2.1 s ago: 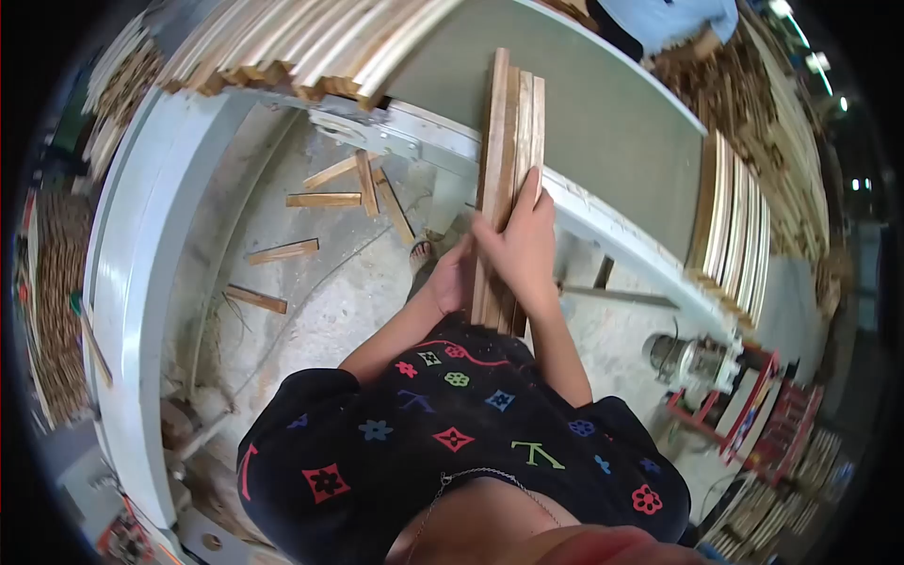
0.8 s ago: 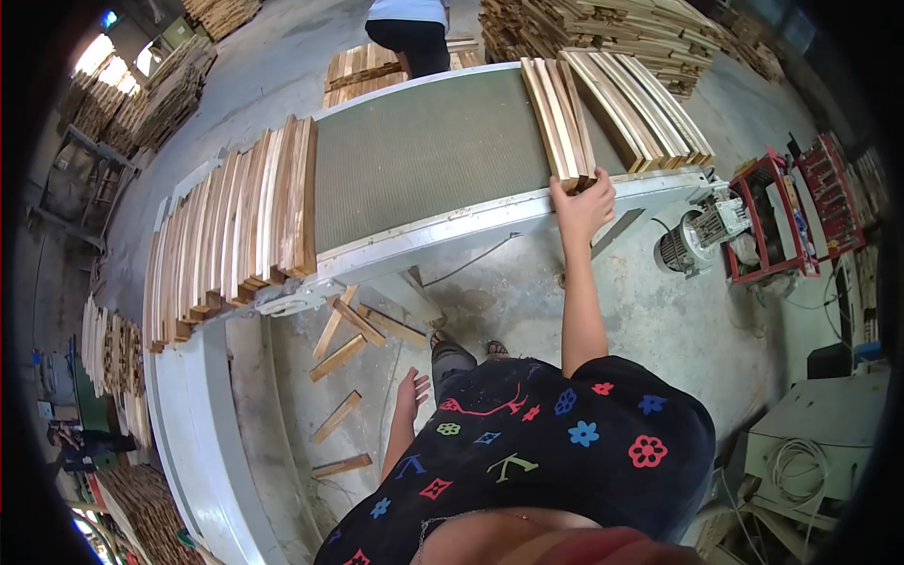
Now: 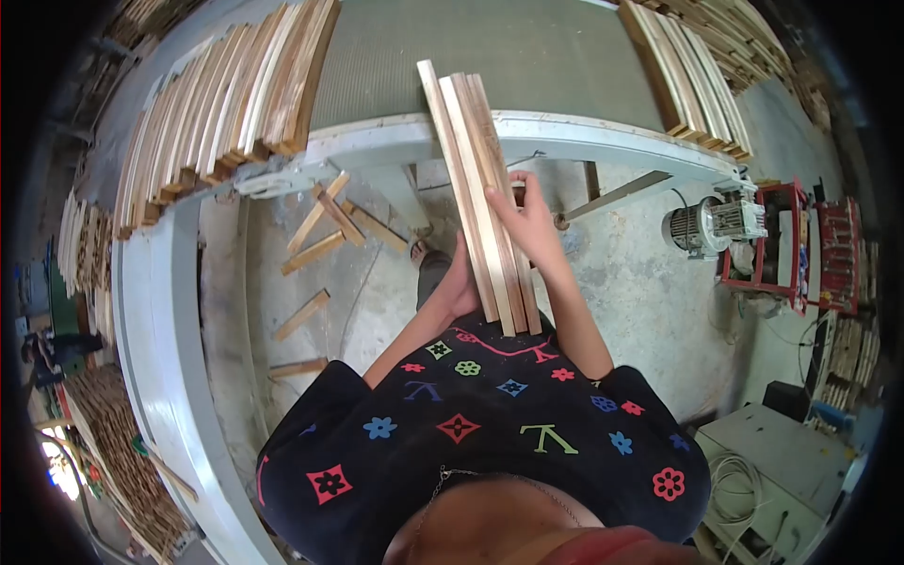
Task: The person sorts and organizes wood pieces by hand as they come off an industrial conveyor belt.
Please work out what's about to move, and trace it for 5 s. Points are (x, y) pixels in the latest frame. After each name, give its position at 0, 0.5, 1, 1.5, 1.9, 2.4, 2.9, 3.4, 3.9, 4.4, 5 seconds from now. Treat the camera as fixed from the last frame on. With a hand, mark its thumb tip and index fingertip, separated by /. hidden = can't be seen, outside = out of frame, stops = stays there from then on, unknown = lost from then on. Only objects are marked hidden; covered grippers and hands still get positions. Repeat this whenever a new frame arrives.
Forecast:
bundle of wood strips: (484, 198) (494, 199) (491, 194) (502, 181) (488, 191) (490, 194) (485, 197) (472, 170) (463, 148) (461, 179) (451, 181)
left hand: (458, 227)/(504, 229) (452, 217)/(504, 231) (455, 232)/(503, 239) (463, 218)/(519, 241) (458, 215)/(508, 220) (456, 218)/(496, 225) (453, 227)/(496, 231) (414, 193)/(469, 181) (388, 156)/(448, 136) (427, 208)/(491, 200) (425, 217)/(489, 230)
right hand: (491, 191)/(507, 179) (512, 182)/(526, 175) (499, 183)/(523, 164) (528, 163)/(544, 134) (527, 232)/(522, 229) (512, 200)/(513, 190) (495, 199)/(505, 173) (518, 173)/(498, 130) (535, 173)/(505, 120) (484, 159)/(481, 149) (548, 176)/(546, 142)

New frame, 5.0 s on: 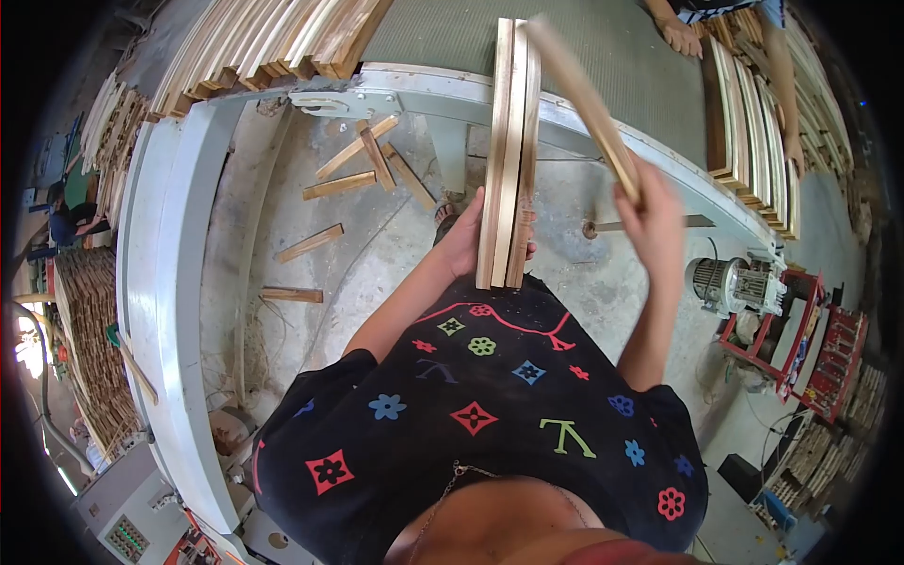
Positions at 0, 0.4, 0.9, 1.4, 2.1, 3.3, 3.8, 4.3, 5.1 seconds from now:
bundle of wood strips: (511, 155) (526, 161) (501, 162) (493, 145) (534, 141) (427, 12) outside stops
bundle of wood strips: hidden hidden hidden hidden (716, 99) (716, 99) (716, 99) (707, 98) (673, 84)
left hand: (475, 183)/(533, 216) (479, 183)/(527, 202) (475, 207)/(531, 221) (481, 209)/(522, 219) (500, 193)/(556, 215) (445, 162)/(499, 175) (407, 195)/(392, 190) (444, 231)/(439, 237) (492, 223)/(491, 234)
right hand: (615, 185)/(624, 151) (570, 160)/(563, 139) (536, 162)/(547, 137) (492, 200)/(468, 163) (572, 108)/(585, 110) outside (656, 118)/(690, 121) (693, 147)/(740, 171) (669, 122)/(704, 125)

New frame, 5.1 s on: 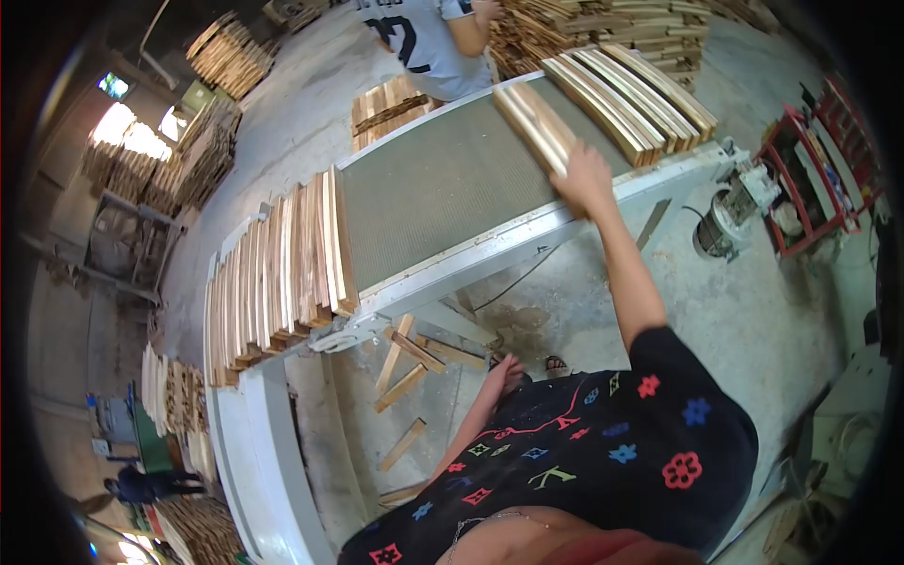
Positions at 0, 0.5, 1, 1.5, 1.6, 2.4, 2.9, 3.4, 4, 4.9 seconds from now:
bundle of wood strips: (544, 138) (500, 305) (500, 305) (455, 293) (454, 292) (332, 341) (459, 298) (462, 324) (465, 309) (334, 242)
left hand: (507, 353)/(518, 360) (481, 344)/(534, 329) (492, 355)/(529, 343) (401, 321)/(453, 285) (397, 323)/(448, 284) (288, 458)/(304, 379) (454, 328)/(484, 308) (454, 364)/(516, 336) (466, 340)/(502, 319) (442, 372)/(453, 372)
right hand: (556, 176)/(579, 149) (509, 316)/(519, 287) (498, 314)/(498, 287) (486, 318)/(466, 269) (483, 318)/(464, 271) (384, 336)/(332, 295) (457, 286)/(468, 271) (480, 374)/(455, 354) (448, 279)/(472, 260) (455, 192)/(469, 161)

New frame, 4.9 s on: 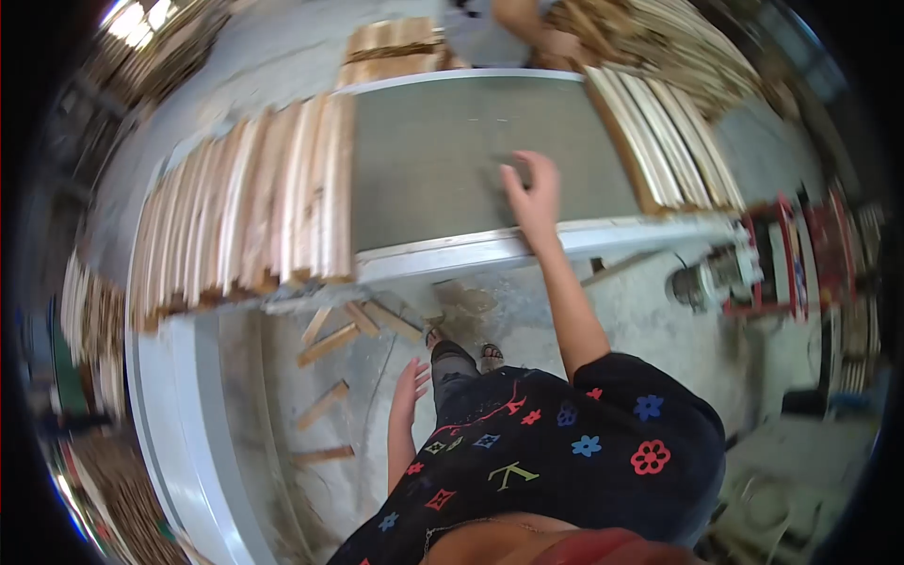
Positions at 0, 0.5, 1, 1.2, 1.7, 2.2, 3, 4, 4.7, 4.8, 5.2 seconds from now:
bundle of wood strips: (631, 138) (619, 147) (584, 172) (507, 277) (485, 307) (494, 309) (501, 313) (497, 326) (503, 324) (512, 319) (502, 318)
left hand: (412, 361)/(418, 358) (419, 389)/(416, 395) (455, 356)/(467, 357) (501, 323)/(537, 318) (461, 336)/(501, 328) (475, 349)/(518, 345) (468, 344)/(526, 337) (483, 359)/(530, 350) (489, 351)/(530, 345) (492, 349)/(535, 343) (489, 345)/(526, 337)
right hand: (500, 177)/(526, 149) (619, 203)/(664, 200) (589, 202)/(634, 183) (524, 337)/(569, 285) (507, 319)/(504, 294) (502, 308)/(526, 263) (546, 320)/(529, 313) (509, 309)/(503, 290) (498, 279)/(523, 261) (524, 269)/(540, 268) (473, 316)/(512, 263)

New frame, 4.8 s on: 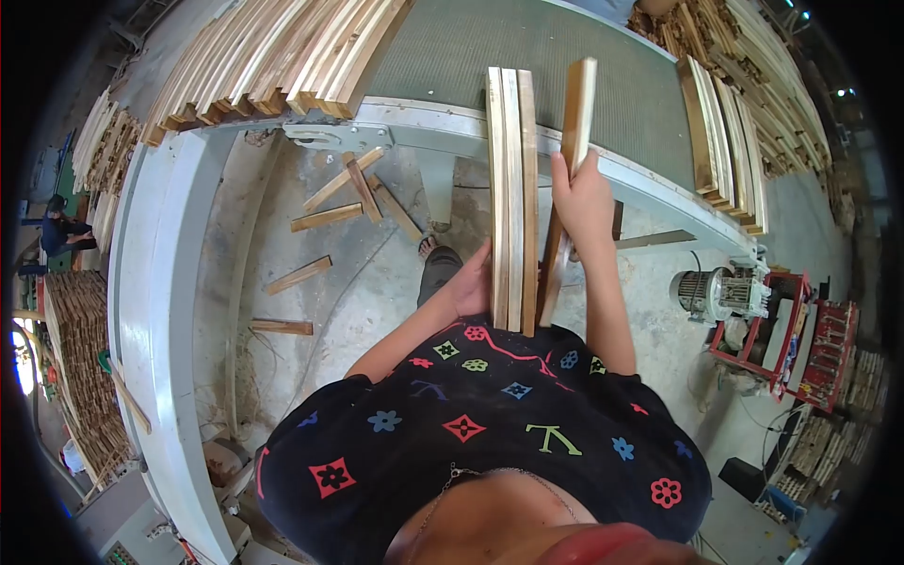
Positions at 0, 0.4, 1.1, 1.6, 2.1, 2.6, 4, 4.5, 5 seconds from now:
bundle of wood strips: (523, 201) (514, 190) (398, 38) stops
bundle of wood strips: (706, 127) (706, 127) (706, 127) (696, 127) (673, 128) (548, 208) (522, 204) (550, 183) (518, 178)
left hand: (490, 232)/(534, 247) (488, 226)/(527, 237) (397, 274)/(403, 286) (393, 266)/(396, 275) (451, 251)/(452, 261) (504, 223)/(551, 250) (497, 229)/(545, 256) (515, 212)/(545, 216) (494, 203)/(525, 212)
right hand: (553, 154)/(568, 166) (485, 179)/(541, 152) (475, 43)/(486, 37) (699, 179)/(736, 197) (674, 137)/(709, 146) (558, 215)/(594, 193) (521, 247)/(481, 231) (551, 104)/(574, 113) (484, 160)/(545, 118)

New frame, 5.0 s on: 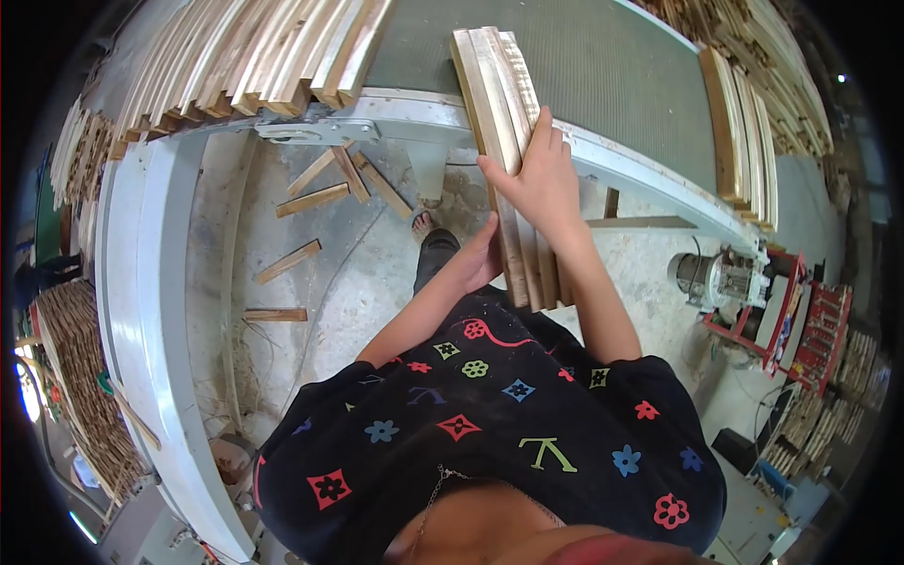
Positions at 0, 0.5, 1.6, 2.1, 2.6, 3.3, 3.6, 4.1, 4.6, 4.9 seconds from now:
bundle of wood strips: (516, 167) (501, 182) (503, 191) (536, 179) (509, 187) (489, 194) (478, 206) (483, 209) (469, 187) (454, 185)
left hand: (492, 207)/(525, 209) (419, 148)/(496, 138) (443, 249)/(501, 255) (474, 216)/(532, 219) (472, 215)/(531, 225) (444, 216)/(503, 225) (445, 227)/(515, 247) (448, 224)/(509, 228) (445, 206)/(494, 216) (417, 165)/(491, 168)
right hand: (482, 163)/(551, 113) (554, 362)/(575, 184) (442, 266)/(408, 229) (556, 104)/(570, 118) (522, 120)/(538, 134) (526, 176)/(524, 171) (602, 221)/(605, 184) (516, 212)/(520, 184) (467, 197)/(509, 151) (532, 261)/(534, 158)

